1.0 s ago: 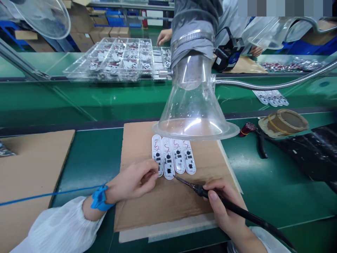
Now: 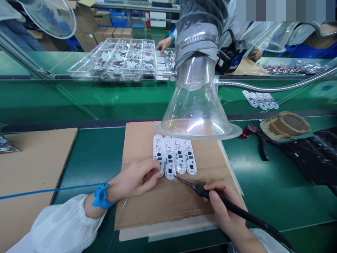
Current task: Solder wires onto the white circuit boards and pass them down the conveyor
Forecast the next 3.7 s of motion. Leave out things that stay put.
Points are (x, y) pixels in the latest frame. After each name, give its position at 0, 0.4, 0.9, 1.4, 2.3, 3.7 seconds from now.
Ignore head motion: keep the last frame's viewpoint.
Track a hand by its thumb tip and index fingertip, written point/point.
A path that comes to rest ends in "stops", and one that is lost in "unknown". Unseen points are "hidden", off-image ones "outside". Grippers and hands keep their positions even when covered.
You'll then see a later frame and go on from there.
black soldering iron: (215, 197) (215, 196) (211, 198) (211, 198) (204, 193) (199, 193)
thin solder wire: (155, 172) (156, 173) (156, 173) (156, 173) (146, 167) (147, 170)
left hand: (156, 173)/(157, 177) (156, 173)/(158, 177) (156, 175)/(157, 179) (154, 173)/(157, 177) (148, 170)/(147, 173) (148, 171)/(145, 174)
right hand: (208, 191)/(205, 190) (206, 191)/(204, 190) (203, 193)/(201, 192) (205, 194)/(202, 192) (195, 184)/(193, 185) (188, 184)/(187, 185)

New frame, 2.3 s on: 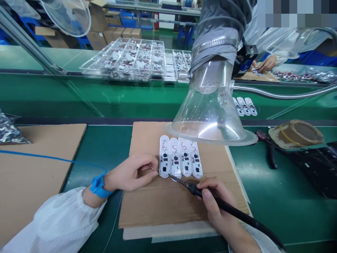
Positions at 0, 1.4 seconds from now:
right hand: (201, 189)/(199, 189) (194, 188)/(193, 188)

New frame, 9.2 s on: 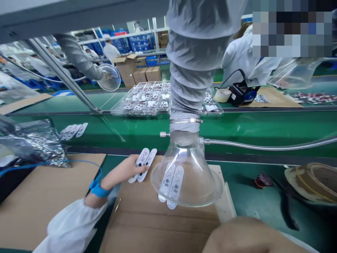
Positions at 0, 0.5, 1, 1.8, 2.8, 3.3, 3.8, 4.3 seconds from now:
black soldering iron: hidden hidden hidden hidden hidden hidden (297, 243) (232, 210)
thin solder wire: hidden hidden hidden hidden (136, 181) (143, 175) (145, 173) (146, 176)
pair of white circuit boards: (143, 164) (147, 171) (151, 178) (160, 184) stops

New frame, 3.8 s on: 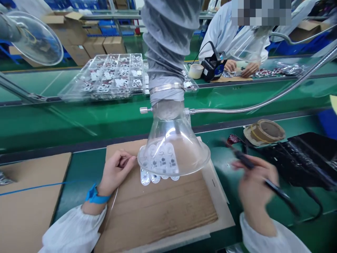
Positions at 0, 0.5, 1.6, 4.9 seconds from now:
black soldering iron: (258, 174) (215, 167) (207, 164) (191, 163)
right hand: (240, 163)/(228, 154) (203, 157)/(203, 161) (201, 158)/(202, 163) (187, 158)/(190, 161)

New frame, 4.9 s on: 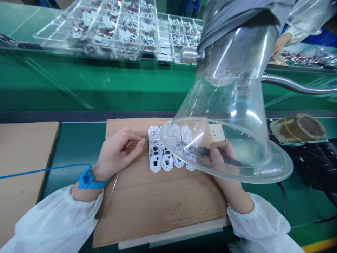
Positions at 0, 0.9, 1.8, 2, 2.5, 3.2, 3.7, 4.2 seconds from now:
black soldering iron: (213, 154) (216, 153) (212, 156) (212, 157) (211, 155) (210, 156) (210, 157) (207, 157)
thin solder wire: (143, 140) (144, 139) (143, 140) (138, 137) (133, 137) (134, 138) (134, 141) (137, 143)
left hand: (142, 139)/(139, 144) (141, 139)/(139, 142) (141, 141)/(139, 143) (135, 137)/(134, 140) (131, 135)/(129, 137) (133, 137)/(131, 140) (132, 140)/(131, 146) (136, 142)/(135, 145)
right hand: (209, 148)/(210, 151) (214, 146)/(213, 149) (203, 151)/(205, 151) (205, 151)/(205, 153) (210, 144)/(209, 153) unknown

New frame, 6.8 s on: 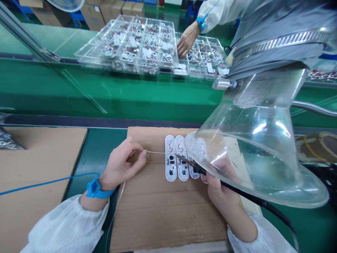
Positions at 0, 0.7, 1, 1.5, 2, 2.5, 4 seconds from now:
black soldering iron: (213, 177) (215, 178) (216, 178) (271, 220) (263, 222) (260, 221) (259, 221)
thin solder wire: (146, 151) (146, 152) (137, 142) (185, 178) (188, 178) (187, 178) (173, 162)
left hand: (143, 150)/(141, 154) (143, 150)/(141, 155) (136, 143)/(138, 146) (184, 178)/(184, 182) (187, 175)/(189, 179) (188, 175)/(189, 180) (175, 164)/(177, 165)

